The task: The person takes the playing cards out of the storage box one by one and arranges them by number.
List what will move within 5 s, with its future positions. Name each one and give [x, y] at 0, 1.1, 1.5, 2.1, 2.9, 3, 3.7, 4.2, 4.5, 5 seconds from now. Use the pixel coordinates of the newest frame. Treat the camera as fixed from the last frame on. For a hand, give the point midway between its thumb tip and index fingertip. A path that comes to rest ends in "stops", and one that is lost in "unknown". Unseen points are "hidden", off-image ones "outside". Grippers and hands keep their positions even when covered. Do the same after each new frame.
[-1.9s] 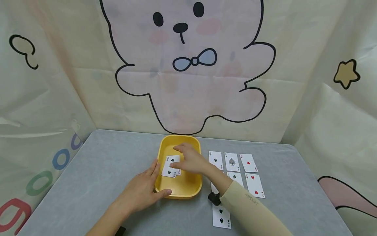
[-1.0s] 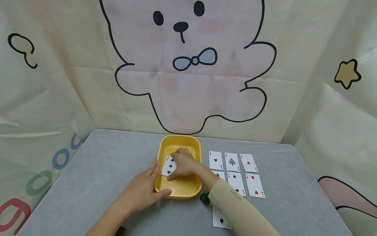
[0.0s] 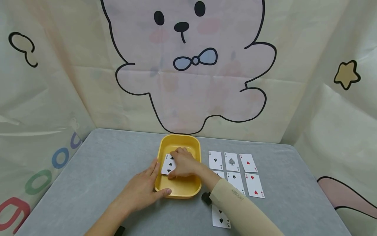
three of clubs playing card: [170, 165] [189, 159] [195, 164] [210, 169] [231, 182] [233, 186] [242, 206] [242, 211] stops
right hand: [171, 166] [189, 160] [196, 164] [211, 170] [232, 184] [234, 189] [243, 208] [244, 215] [243, 216] [242, 206]

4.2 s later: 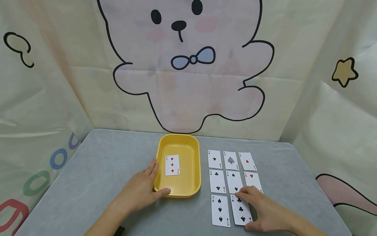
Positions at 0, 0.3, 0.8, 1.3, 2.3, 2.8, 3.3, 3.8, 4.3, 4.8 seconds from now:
right hand: [243, 213] [242, 214] [241, 205] [226, 184] [189, 158] [176, 159] [169, 167] stops

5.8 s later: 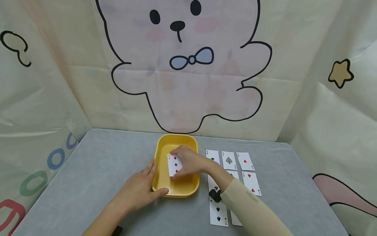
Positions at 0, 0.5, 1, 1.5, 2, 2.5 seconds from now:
three of diamonds playing card: [176, 165] [191, 165] [207, 168] [226, 176] [245, 192] [258, 207]
right hand: [173, 167] [188, 167] [205, 169] [224, 178] [242, 193] [255, 209]

